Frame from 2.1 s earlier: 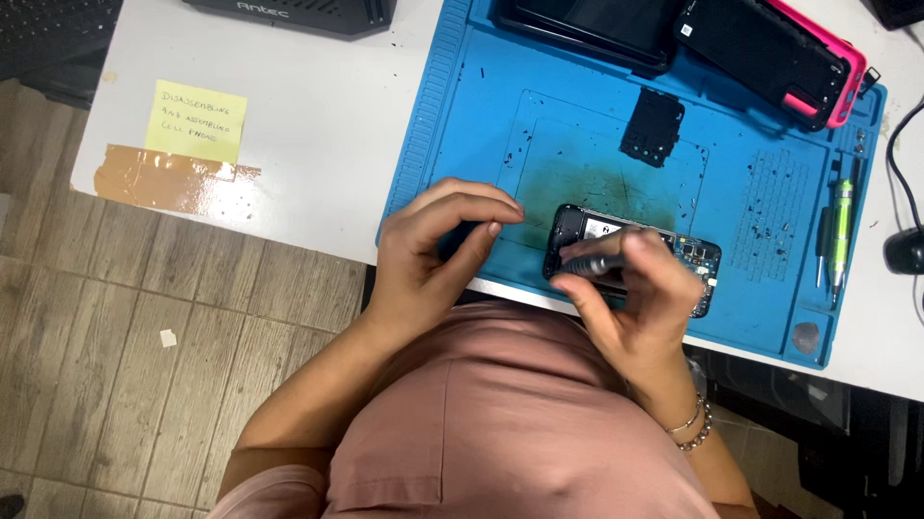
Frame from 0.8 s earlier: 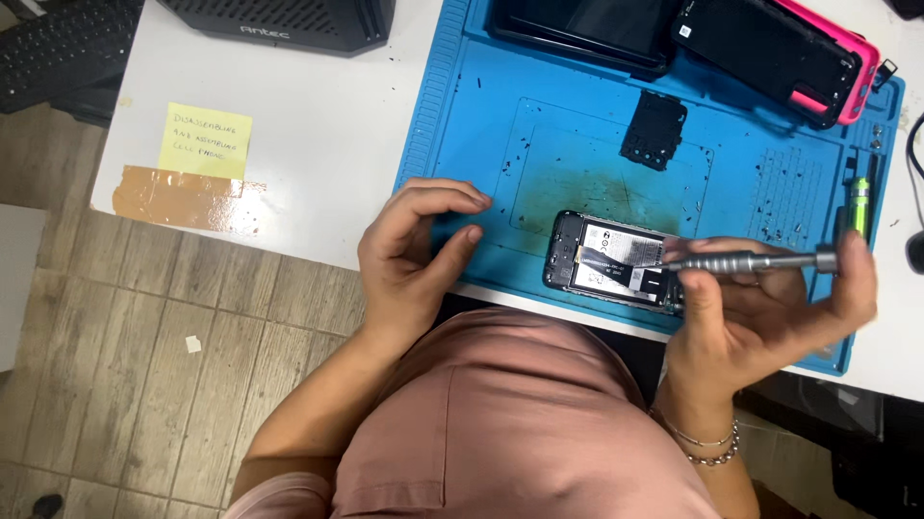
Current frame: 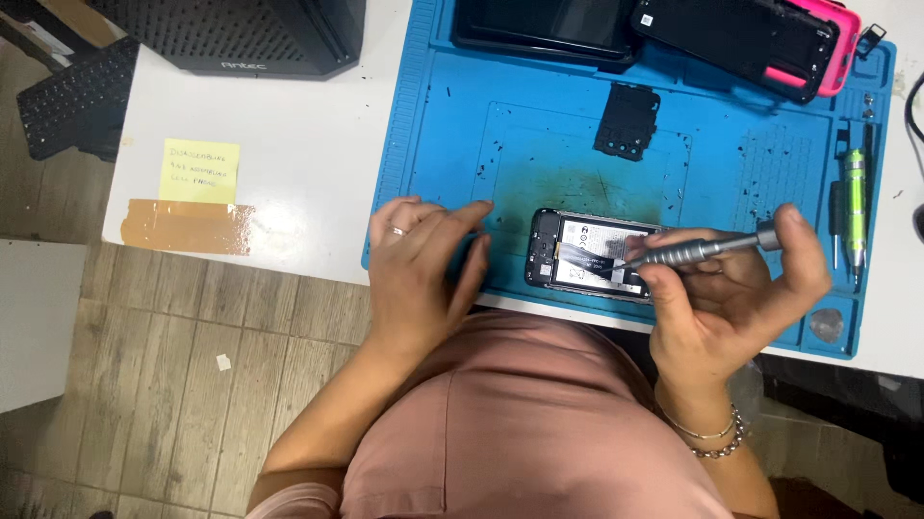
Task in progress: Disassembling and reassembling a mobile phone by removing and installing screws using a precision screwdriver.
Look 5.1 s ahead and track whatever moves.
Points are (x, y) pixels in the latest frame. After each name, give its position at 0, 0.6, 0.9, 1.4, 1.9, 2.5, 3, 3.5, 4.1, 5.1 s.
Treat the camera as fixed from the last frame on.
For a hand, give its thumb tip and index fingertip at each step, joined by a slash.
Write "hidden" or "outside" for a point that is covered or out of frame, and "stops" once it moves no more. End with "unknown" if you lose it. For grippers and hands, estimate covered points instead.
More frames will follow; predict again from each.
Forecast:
silver precision screwdriver: (696, 251) (698, 253) (703, 255) (704, 255) (707, 255) (700, 255) (701, 254) (697, 255) (628, 265) (601, 264)
left hand: (482, 235)/(488, 210) (520, 166)/(527, 161) (514, 152)/(523, 157) (552, 250)/(556, 252) (512, 246)/(513, 251) (492, 242)/(493, 246) (546, 290)/(544, 287) (549, 282)/(542, 280) (548, 283)/(550, 270) (545, 281)/(550, 270)
right hand: (650, 260)/(779, 217) (650, 264)/(779, 222) (654, 271)/(785, 224) (656, 271)/(791, 223) (656, 268)/(789, 223) (652, 267)/(784, 223) (651, 265)/(781, 224) (650, 267)/(780, 223) (584, 290)/(691, 237) (567, 286)/(650, 235)

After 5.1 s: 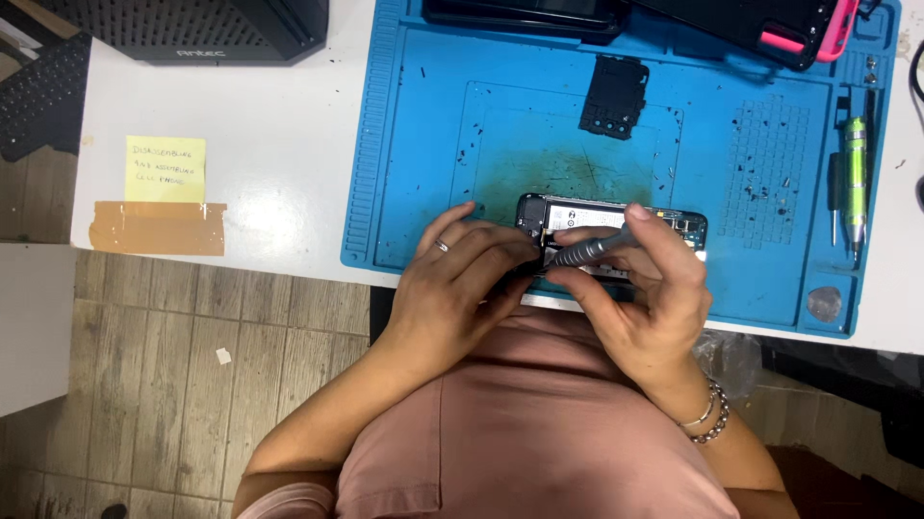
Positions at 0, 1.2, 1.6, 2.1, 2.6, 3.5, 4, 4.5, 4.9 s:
silver precision screwdriver: (586, 251) (570, 265) (572, 268) (561, 269) (555, 286) (627, 279) (843, 234) (809, 223) (785, 209)
left hand: (529, 271)/(534, 259) (477, 268)/(500, 263) (470, 268)/(496, 265) (464, 268)/(491, 266) (456, 269)/(488, 269) (451, 274)/(483, 282) (462, 321)/(471, 350) (486, 276)/(488, 326) (481, 255)/(486, 310)
right hand: (554, 274)/(636, 219) (550, 278)/(602, 245) (548, 281)/(612, 246) (559, 290)/(600, 246) (556, 291)/(583, 285) (591, 276)/(699, 280) (793, 234)/outside (767, 247)/(894, 171) (750, 239)/(846, 157)

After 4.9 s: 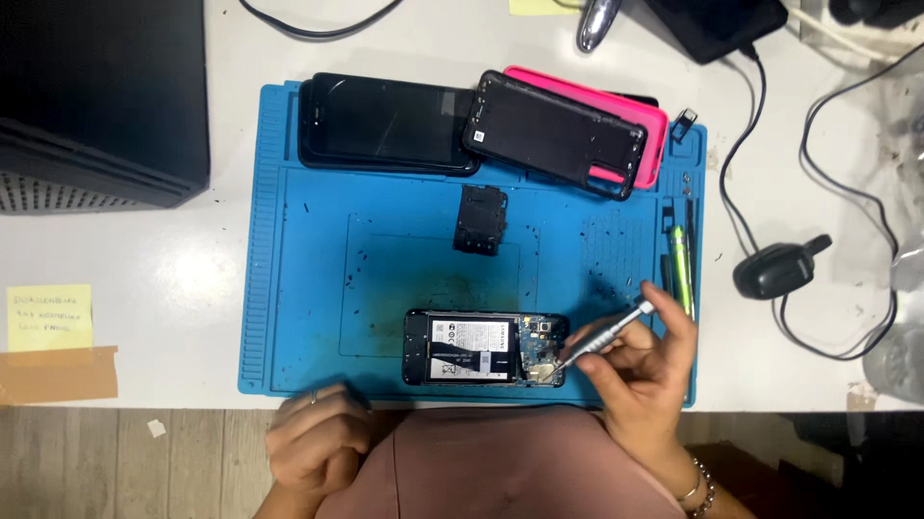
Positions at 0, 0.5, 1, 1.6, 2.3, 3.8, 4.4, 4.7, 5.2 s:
silver precision screwdriver: (606, 333) (618, 321) (643, 323) (664, 364) (668, 382) (660, 374) stops
black plastic motherboard cover: (481, 219) (481, 219) (481, 219) (481, 219) (485, 224) (537, 357) stops
left hand: (345, 412)/(362, 449) (328, 411)/(320, 445) (325, 409)/(315, 453) (512, 414)/(534, 398) (473, 266)/(499, 217) (542, 348)/(560, 337) stops
right hand: (583, 358)/(646, 291) (581, 335)/(670, 295) (614, 327)/(721, 306) (634, 365)/(749, 353) (643, 383)/(760, 372) (635, 378)/(757, 360) stops

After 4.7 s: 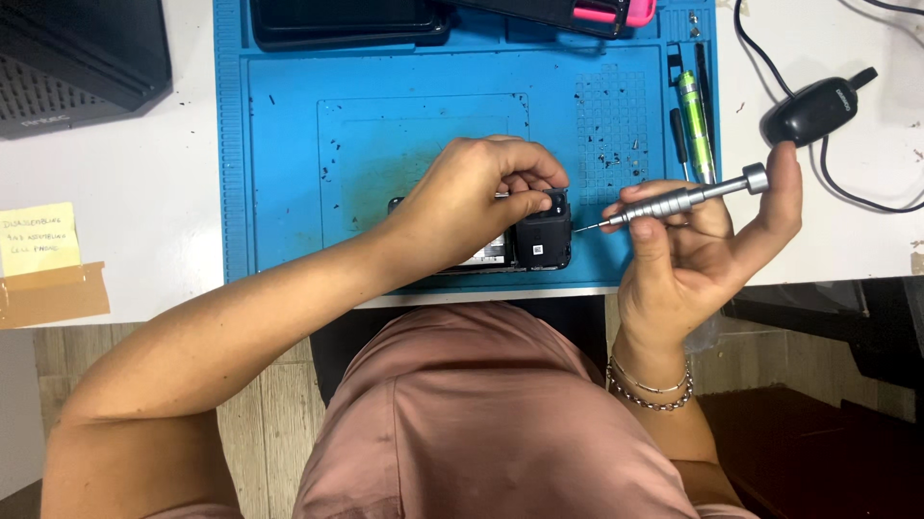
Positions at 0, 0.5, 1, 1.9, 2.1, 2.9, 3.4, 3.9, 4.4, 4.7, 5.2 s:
silver precision screwdriver: (673, 202) (672, 203) (672, 202) (671, 202) (672, 202) (671, 193) (573, 229) (573, 230) (577, 226) stops
left hand: (545, 201)/(562, 193) (546, 205)/(561, 192) (545, 251)/(567, 193) (546, 255)/(564, 192) (540, 248)/(559, 195) (538, 264)/(551, 191) (539, 258)/(534, 184) (516, 247)/(519, 189) (520, 266)/(519, 195) stops
right hand: (641, 210)/(789, 158) (640, 211)/(787, 159) (639, 211)/(788, 159) (639, 211)/(785, 156) (639, 210)/(785, 158) (644, 198)/(777, 137) (547, 268)/(548, 198) (540, 273)/(543, 200) (547, 273)/(544, 198) (548, 276)/(543, 192) (550, 268)/(544, 189)

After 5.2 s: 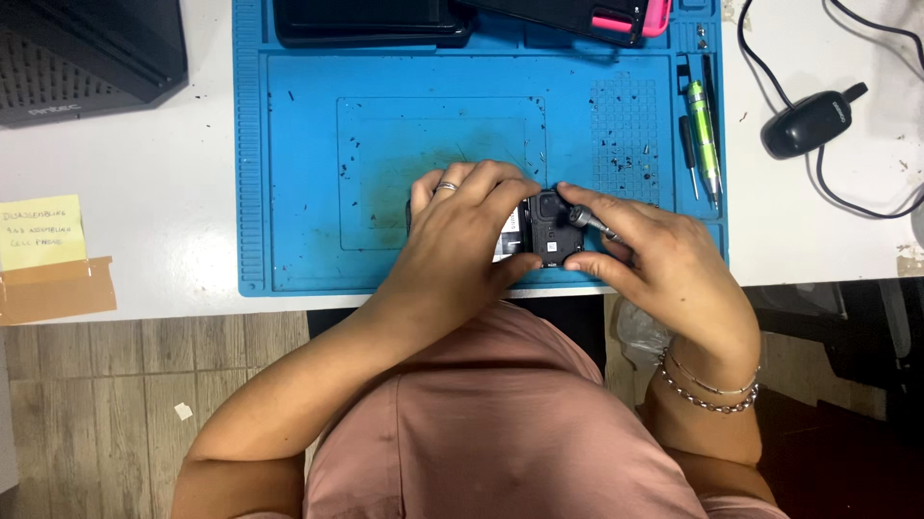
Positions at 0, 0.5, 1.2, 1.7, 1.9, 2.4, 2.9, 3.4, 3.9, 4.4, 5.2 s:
silver precision screwdriver: (595, 223) (590, 227) (585, 242) (599, 233) (596, 234) (597, 234) (586, 244) (658, 199) (618, 222) (597, 228) (599, 228)
left hand: (533, 266)/(542, 198) (544, 258)/(547, 196) (545, 266)/(537, 195) (535, 259)/(543, 201) (533, 256)/(540, 197) (536, 260)/(548, 190) (538, 259)/(538, 200) (535, 256)/(549, 195) (538, 255)/(554, 202) (542, 255)/(551, 202) (531, 258)/(571, 198)
right hand: (568, 268)/(562, 192) (564, 270)/(560, 199) (563, 266)/(562, 196) (561, 270)/(563, 190) (560, 270)/(563, 191) (557, 270)/(575, 191) (557, 270)/(567, 198) (660, 219)/(652, 135) (584, 244)/(582, 187) (566, 258)/(571, 195) (566, 270)/(577, 193)

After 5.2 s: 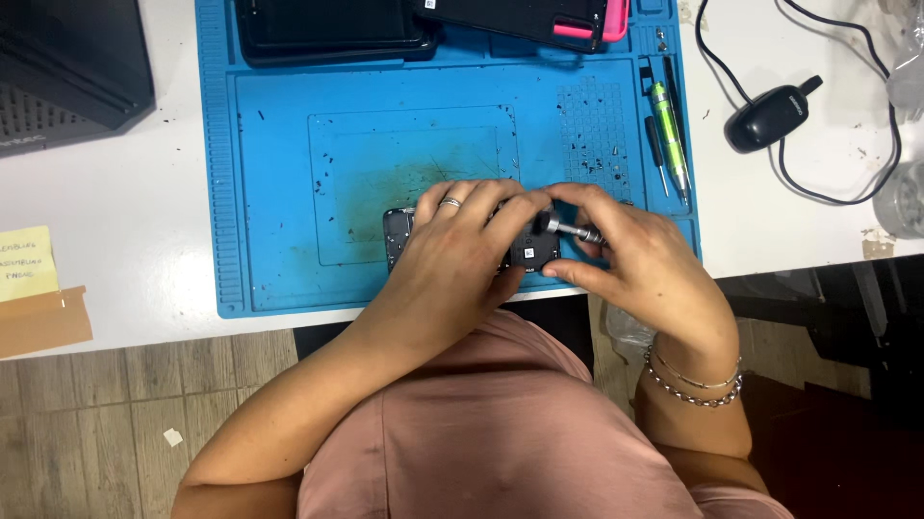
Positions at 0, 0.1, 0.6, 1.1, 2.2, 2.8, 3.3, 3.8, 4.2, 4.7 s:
silver precision screwdriver: (576, 231) (575, 230) (574, 247) (576, 254) (635, 185) (657, 190) (624, 183) (584, 115) (576, 115) (590, 118)
black plastic motherboard cover: (534, 236) (533, 237) (532, 237) (538, 237) (535, 231) (536, 226) (534, 217) (528, 212) stops
left hand: (512, 264)/(546, 203) (511, 263)/(543, 202) (518, 263)/(537, 205) (529, 260)/(531, 214) (523, 298)/(532, 247) (539, 296)/(556, 259) (512, 273)/(553, 251) (514, 273)/(537, 248) stops
right hand: (546, 274)/(552, 198) (547, 272)/(552, 196) (546, 275)/(543, 194) (552, 273)/(545, 192) (605, 199)/(681, 135) (621, 201)/(702, 140) (609, 194)/(674, 136) (561, 136)/(637, 73) (549, 132)/(626, 79) (573, 132)/(652, 81)

